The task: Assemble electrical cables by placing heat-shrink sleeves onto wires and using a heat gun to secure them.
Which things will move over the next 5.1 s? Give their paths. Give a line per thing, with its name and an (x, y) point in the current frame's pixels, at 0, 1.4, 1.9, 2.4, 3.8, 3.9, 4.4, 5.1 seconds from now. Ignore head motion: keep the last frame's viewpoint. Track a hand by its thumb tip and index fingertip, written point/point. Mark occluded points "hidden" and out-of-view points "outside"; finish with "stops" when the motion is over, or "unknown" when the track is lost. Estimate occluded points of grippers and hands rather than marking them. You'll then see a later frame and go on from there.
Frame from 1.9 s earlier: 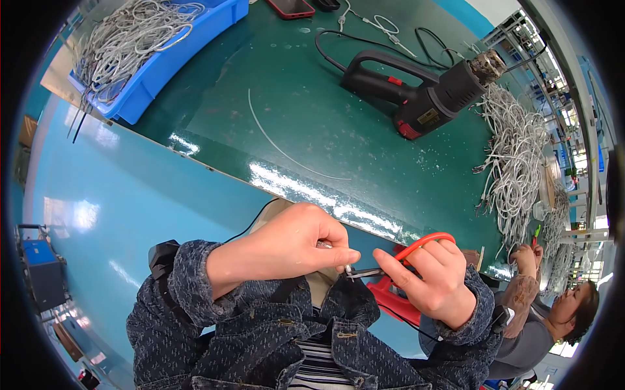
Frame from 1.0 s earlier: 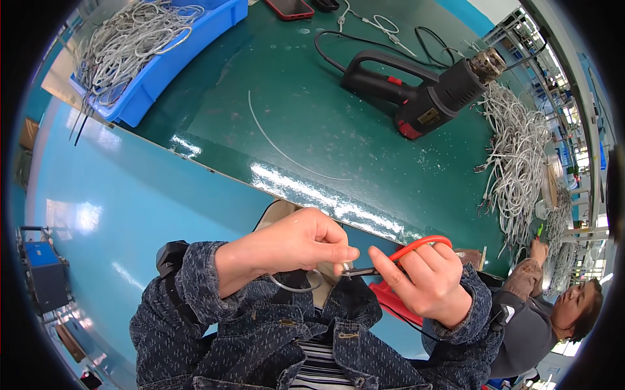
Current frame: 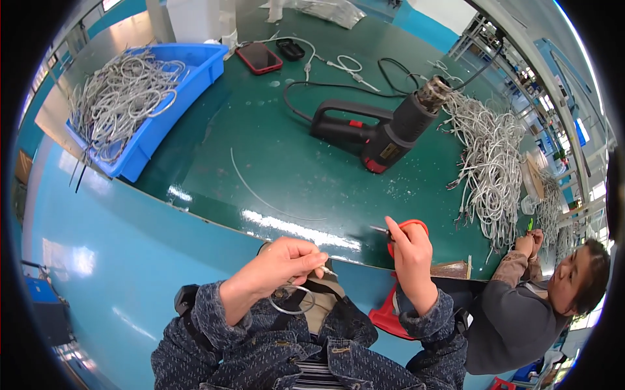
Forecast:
coiled grey cable: (296, 292) (336, 298) (333, 299) (331, 305) (324, 298) (323, 298) (321, 299) (337, 289)
left hand: (326, 257)/(320, 277) (321, 262)/(321, 252) (324, 267)/(320, 260) (320, 268)/(316, 262) (319, 269)/(320, 259) (319, 269)/(318, 259) (316, 276)/(312, 268) (342, 297)/(336, 283)
right hand: (396, 242)/(392, 222) (326, 279)/(326, 282) (332, 275)/(322, 276) (333, 269)/(321, 275) (329, 267)/(323, 274) (328, 269)/(322, 275) (319, 278)/(318, 282) (342, 269)/(345, 272)

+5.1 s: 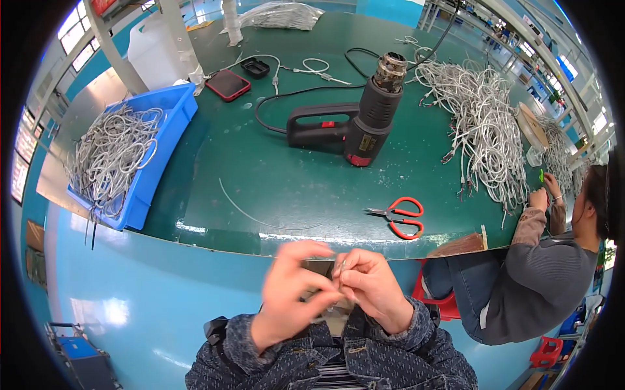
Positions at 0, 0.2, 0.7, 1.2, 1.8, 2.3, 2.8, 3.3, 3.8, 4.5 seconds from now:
coiled grey cable: (339, 291) (338, 296) (330, 302) (342, 306) (346, 341) (326, 317) (334, 320) (334, 320) (334, 320) (337, 324)
left hand: (343, 298)/(333, 286) (329, 277)/(322, 265) (327, 270)/(322, 264) (329, 275)/(320, 267) (340, 300)/(324, 292) (339, 301)/(325, 293) (332, 288)/(330, 280) (331, 288)/(329, 280) (331, 292)/(331, 286) (331, 286)/(327, 278)
right hand: (340, 271)/(344, 273) (338, 277)/(342, 276) (336, 274)/(327, 274) (340, 272)/(328, 277) (338, 295)/(343, 314) (341, 291)/(337, 303) (341, 287)/(335, 301) (342, 284)/(334, 297) (345, 280)/(333, 293) (350, 276)/(338, 299)

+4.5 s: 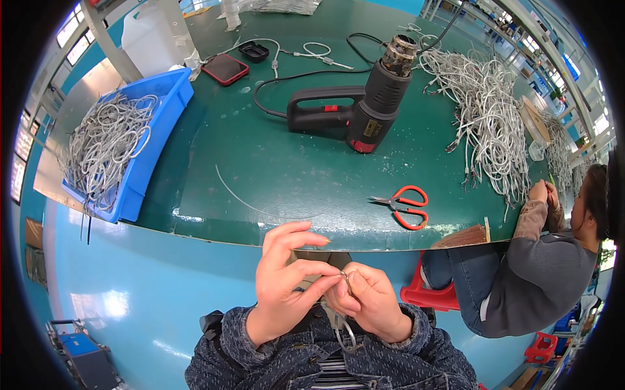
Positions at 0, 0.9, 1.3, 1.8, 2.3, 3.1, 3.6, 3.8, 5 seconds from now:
coiled grey cable: (342, 320) (341, 314) (338, 317) (339, 312) (341, 304) (328, 296) (330, 307) (332, 309) (335, 302)
left hand: (335, 279)/(331, 272) (334, 282)/(328, 275) (341, 285)/(333, 279) (341, 280)/(337, 272) (338, 286)/(336, 276) (318, 269)/(318, 261) (331, 274)/(333, 265) (331, 272)/(333, 265) (328, 275)/(331, 271)
right hand: (355, 270)/(342, 294) (345, 274)/(335, 290) (350, 270)/(336, 287) (353, 270)/(341, 286) (351, 273)/(343, 288) (344, 273)/(334, 281) (349, 267)/(334, 280) (348, 267)/(334, 280) (340, 273)/(330, 282)

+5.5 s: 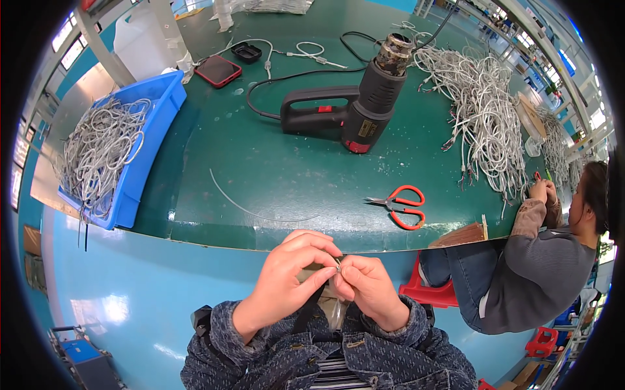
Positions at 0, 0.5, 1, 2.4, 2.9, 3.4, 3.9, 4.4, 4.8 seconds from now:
left hand: (335, 274)/(335, 267) (335, 265)/(329, 258) (337, 271)/(325, 265) (344, 285)/(336, 268) (336, 280)/(335, 270) (329, 261)/(326, 262) (334, 266)/(333, 263) stops
right hand: (343, 267)/(335, 283) (351, 257)/(341, 270) (343, 267)/(335, 279) (355, 274)/(351, 283) (351, 273)/(346, 280) (340, 270)/(331, 271) (350, 262)/(331, 274) (342, 263)/(338, 257) (335, 265)/(343, 257)

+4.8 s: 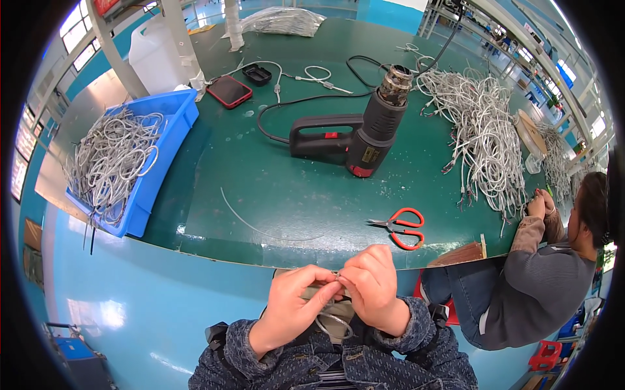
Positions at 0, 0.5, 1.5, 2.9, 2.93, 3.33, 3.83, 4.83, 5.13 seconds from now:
red-handled scissors: (400, 228) (400, 228) (400, 228) (400, 228) (400, 228) (400, 228) (400, 228) (333, 238) (320, 238)
coiled grey cable: (333, 317) (319, 321) (316, 321) (312, 318) (312, 318) (319, 313) (313, 308) (289, 294) (287, 298)
left hand: (333, 284)/(331, 281) (330, 280)/(335, 278) (326, 280)/(328, 277) (314, 274)/(317, 269) (314, 274)/(318, 270) (321, 275)/(323, 270) (316, 263)/(319, 264) (294, 248)/(297, 249) (293, 249)/(296, 247)
right hand: (336, 280)/(344, 273) (344, 266)/(353, 266) (329, 281)/(338, 272) (331, 273)/(336, 267) (334, 269)/(340, 263) (331, 265)/(335, 258) (339, 255)/(345, 249) (334, 242)/(327, 223) (327, 242)/(316, 227)

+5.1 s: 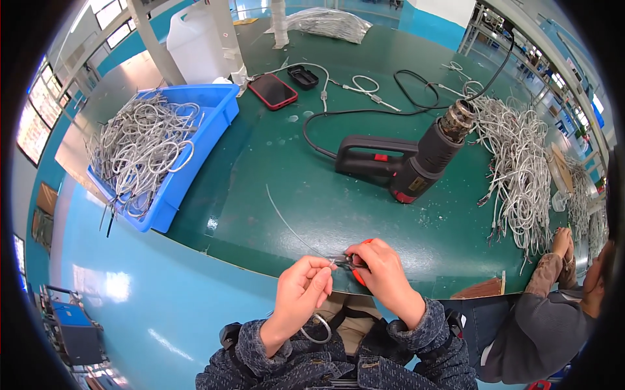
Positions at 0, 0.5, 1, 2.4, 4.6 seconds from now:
red-handled scissors: (356, 263) (376, 275) (372, 298) (372, 296) (370, 282)
coiled grey cable: (314, 318) (325, 315) (322, 315) (327, 310) hidden
thin clear heat-shrink tube: (295, 234) (299, 244) hidden (340, 299) hidden
left hand: (328, 272)/(331, 269) (352, 283)/(354, 275) (342, 265)/(345, 265) (350, 268)/(349, 269) unknown
right hand: (360, 265)/(353, 250) (362, 277)/(363, 254) (352, 301)/(361, 279) (354, 296)/(361, 276) (357, 285)/(369, 270)

